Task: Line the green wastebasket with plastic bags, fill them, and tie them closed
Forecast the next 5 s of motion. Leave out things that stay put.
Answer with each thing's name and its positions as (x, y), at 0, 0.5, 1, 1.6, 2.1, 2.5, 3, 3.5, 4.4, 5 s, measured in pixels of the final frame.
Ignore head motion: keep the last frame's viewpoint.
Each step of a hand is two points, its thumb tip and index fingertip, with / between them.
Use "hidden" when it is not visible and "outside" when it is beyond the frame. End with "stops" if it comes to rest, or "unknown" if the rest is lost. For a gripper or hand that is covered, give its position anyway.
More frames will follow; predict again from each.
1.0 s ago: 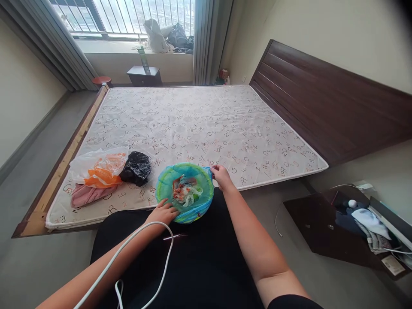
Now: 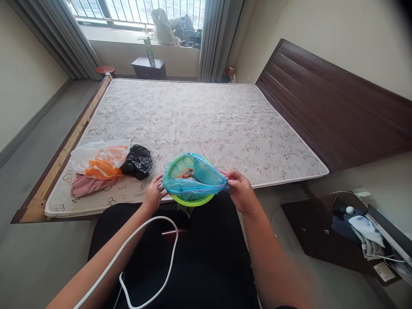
blue drawstring trash bag: (192, 178) (197, 180) (199, 177) (202, 180) (196, 171) (188, 157) (185, 171) (171, 195) (185, 191) (178, 188)
left hand: (163, 181)/(164, 175) (174, 168)/(170, 169) (170, 171)/(167, 169) (189, 170)/(189, 170) unknown
right hand: (227, 181)/(227, 179) (236, 190)/(244, 195) (256, 175)/(258, 182) (251, 177)/(252, 185) (247, 158)/(249, 164) (229, 122)/(235, 128) (220, 114)/(220, 110) (155, 168)/(148, 166) (184, 162)/(170, 166) (188, 171)/(188, 175)

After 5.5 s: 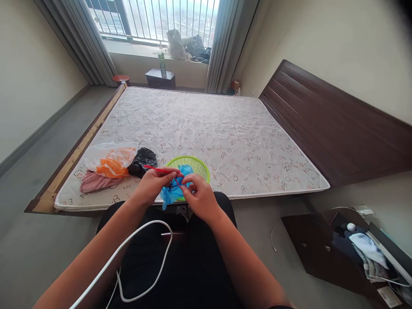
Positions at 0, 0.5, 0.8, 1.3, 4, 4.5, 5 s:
green plastic wastebasket: (189, 174) (189, 174) (189, 174) (189, 174) (186, 178) (184, 179) (177, 174)
blue drawstring trash bag: (175, 186) (177, 186) (177, 187) (178, 189) (159, 165) stops
pink cloth: (99, 182) (99, 182) (99, 182) (99, 182) (99, 182) (73, 171) (122, 157)
left hand: (179, 173)/(179, 172) (179, 175)/(178, 175) (179, 182)/(176, 181) (163, 196)/(170, 192) (125, 178)/(120, 183) (85, 163)/(81, 171) (93, 160)/(107, 150)
right hand: (182, 188)/(182, 186) (182, 185)/(181, 186) (178, 191)/(177, 190) (170, 186)/(165, 185) (197, 200)/(197, 192) (194, 200)/(193, 192) (175, 195)/(189, 173)

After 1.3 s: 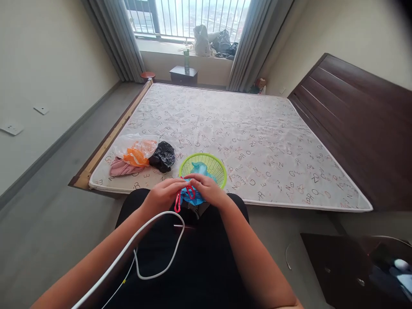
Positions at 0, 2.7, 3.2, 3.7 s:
blue drawstring trash bag: (195, 185) (176, 159) stops
pink cloth: (124, 167) (124, 167) (106, 158) (150, 150)
left hand: (182, 189)/(189, 186) (145, 167)/(141, 172) (115, 150)/(111, 156) (125, 147)/(137, 140)
right hand: (189, 180)/(184, 179) (211, 198)/(211, 190) (208, 197)/(208, 190) (192, 190)/(208, 170)

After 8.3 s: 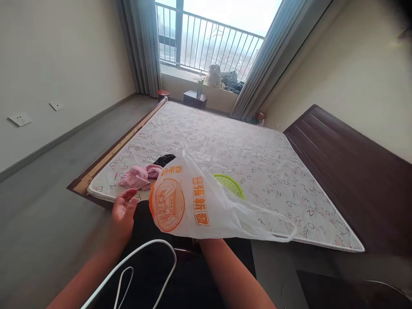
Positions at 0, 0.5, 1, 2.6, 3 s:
white plastic bag with orange print: hidden hidden (211, 190) (221, 204) (221, 192)

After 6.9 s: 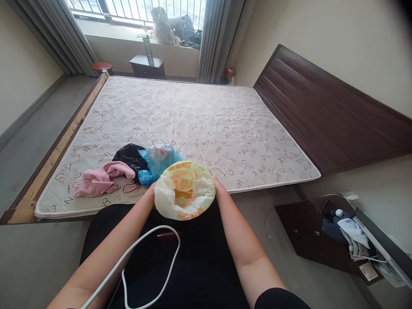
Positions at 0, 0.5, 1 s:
white plastic bag with orange print: hidden (185, 178) (180, 185)

